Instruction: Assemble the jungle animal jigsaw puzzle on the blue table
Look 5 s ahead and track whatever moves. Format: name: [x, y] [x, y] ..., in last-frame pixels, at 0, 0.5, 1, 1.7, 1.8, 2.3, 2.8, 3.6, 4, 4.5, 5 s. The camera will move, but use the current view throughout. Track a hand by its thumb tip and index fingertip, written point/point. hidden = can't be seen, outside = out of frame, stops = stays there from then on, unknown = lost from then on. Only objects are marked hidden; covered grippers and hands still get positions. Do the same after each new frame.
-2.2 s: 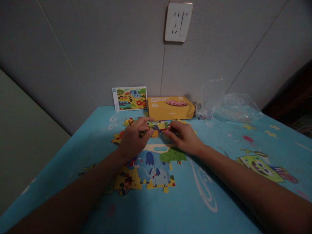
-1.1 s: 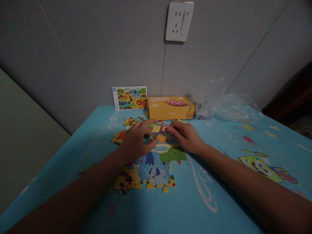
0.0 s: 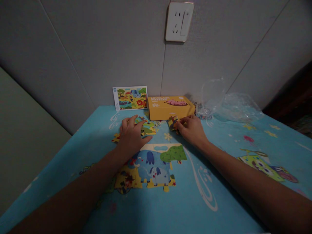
green bush puzzle piece: [149, 129] [150, 129] [151, 129] [152, 128] [156, 128] [163, 128] stops
left hand: [149, 135]/[145, 121] [146, 133]/[144, 124] [148, 134]/[145, 125] [151, 135]/[148, 127] [153, 135]/[150, 128] [155, 135]/[153, 130] [152, 130]/[152, 127] [150, 129]/[151, 126] [149, 128]/[151, 125] [150, 130]/[151, 128] [151, 131]/[152, 127]
right hand: [177, 122]/[178, 127] [178, 124]/[181, 124] [173, 127]/[173, 126] [168, 129]/[168, 127] [168, 129]/[166, 128] [168, 127]/[169, 132] [166, 129]/[172, 135] [165, 130]/[170, 135] [164, 131]/[169, 136] [165, 133]/[167, 134] [167, 129]/[169, 133]

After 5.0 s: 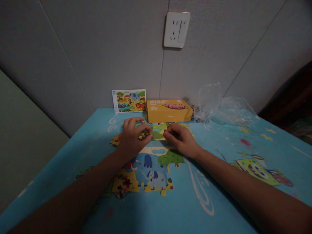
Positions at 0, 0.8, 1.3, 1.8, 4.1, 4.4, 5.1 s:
green bush puzzle piece: [159, 131] [171, 128] [169, 128] [171, 128] [171, 128] [171, 128] hidden
light blue puzzle piece with red and green marks: hidden [142, 124] [142, 124] [146, 123] [147, 123] [146, 123] [162, 135]
left hand: [149, 134]/[151, 130] [140, 130]/[137, 124] [138, 129]/[136, 122] [143, 128]/[143, 121] [143, 129]/[142, 120] [142, 130]/[140, 118] [156, 141]/[157, 122]
right hand: [165, 133]/[167, 137] [177, 127]/[178, 125] [174, 129]/[173, 127] [155, 190]/[149, 187] unknown

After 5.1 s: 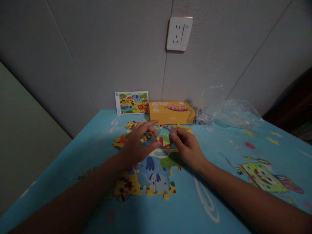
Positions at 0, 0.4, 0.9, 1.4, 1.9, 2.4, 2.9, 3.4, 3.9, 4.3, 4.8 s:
light blue puzzle piece with red and green marks: [164, 136] [163, 144] [161, 144] [178, 126] [175, 129] hidden hidden hidden hidden hidden hidden
yellow, blue and purple puzzle piece: hidden hidden hidden hidden [143, 133] [163, 140] [161, 137] [166, 130] [171, 131] stops
left hand: [158, 143]/[159, 124] [158, 145]/[163, 131] [159, 149]/[164, 127] [145, 135]/[137, 122] [142, 131]/[141, 126] [157, 146]/[163, 130] [153, 136]/[156, 128] [140, 126]/[144, 122] [144, 134]/[138, 127] [146, 137]/[139, 127] [139, 133]/[138, 123]
right hand: [169, 134]/[170, 142] [166, 137]/[165, 143] [163, 140]/[163, 143] [183, 126]/[182, 125] [178, 127]/[176, 124] [165, 141]/[162, 131] [166, 135]/[166, 136] [174, 129]/[173, 131] [179, 128]/[180, 129] [177, 130]/[175, 130] [174, 132]/[173, 133]

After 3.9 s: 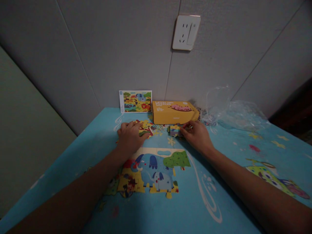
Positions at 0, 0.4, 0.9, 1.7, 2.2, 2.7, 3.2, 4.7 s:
tree trunk puzzle piece: [146, 129] [146, 129] [145, 132] [155, 133] [166, 138] [187, 161] [188, 179] [189, 180]
left hand: [147, 133]/[141, 126] [149, 136]/[142, 125] [142, 132]/[142, 121] [150, 127]/[150, 122] [158, 131]/[159, 130] [166, 153]/[170, 151] [166, 173]/[172, 173] [167, 173]/[173, 180]
right hand: [183, 128]/[183, 129] [180, 130]/[178, 130] [178, 132]/[177, 133] [170, 136]/[168, 134] [170, 134]/[175, 143] [184, 153]/[189, 158] [187, 171]/[196, 176] [183, 173]/[197, 170]

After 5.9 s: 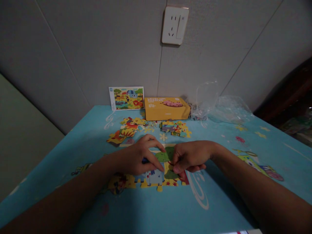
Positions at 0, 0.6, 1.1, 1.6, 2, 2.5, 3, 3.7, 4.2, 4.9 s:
yellow and red spiky-patterned puzzle piece: [128, 132] [128, 132] [128, 132] [128, 132] [130, 130] [131, 128] [130, 123] [155, 128] [154, 131] [155, 126]
assembled elephant puzzle section: [145, 174] [145, 169] [143, 168] [144, 166] [145, 163] stops
left hand: [158, 168]/[165, 173] [152, 147]/[156, 149] [152, 146]/[155, 148] [152, 144]/[154, 147] [141, 130]/[142, 125] [136, 130]/[127, 124] [132, 127]/[126, 114] [150, 136]/[152, 118] [151, 134]/[150, 128] [149, 130]/[149, 121]
right hand: [173, 176]/[184, 185] [165, 194]/[156, 177] [161, 189]/[153, 173] [164, 186]/[155, 170] [161, 175]/[157, 167] [162, 172]/[158, 167] [158, 167]/[158, 165] [162, 128]/[165, 135] [156, 137]/[163, 144] [159, 132]/[160, 149]

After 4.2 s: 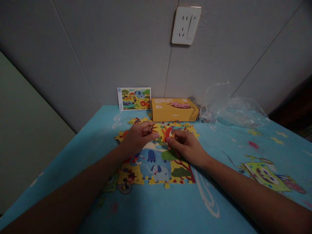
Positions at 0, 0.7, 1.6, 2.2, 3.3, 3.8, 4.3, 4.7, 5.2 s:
yellow and red spiky-patterned puzzle piece: [163, 133] [164, 128] [163, 130] [175, 126] [174, 124] [174, 124] hidden hidden hidden
orange and yellow puzzle piece: [123, 136] [123, 136] [123, 136] hidden [163, 134] [163, 134] [176, 121] [173, 124] [173, 124]
left hand: [159, 135]/[158, 130] [157, 132]/[157, 122] [158, 135]/[158, 137] [136, 130]/[126, 128] [158, 133]/[161, 134] [156, 133]/[159, 129] [142, 130]/[133, 123] [143, 130]/[134, 123] [136, 126]/[130, 121]
right hand: [164, 140]/[171, 147] [168, 134]/[168, 151] [167, 136]/[170, 148] [180, 125]/[185, 136] [165, 136]/[175, 144] [165, 137]/[173, 144] [180, 123]/[183, 132] [179, 125]/[183, 135] [173, 130]/[180, 140]

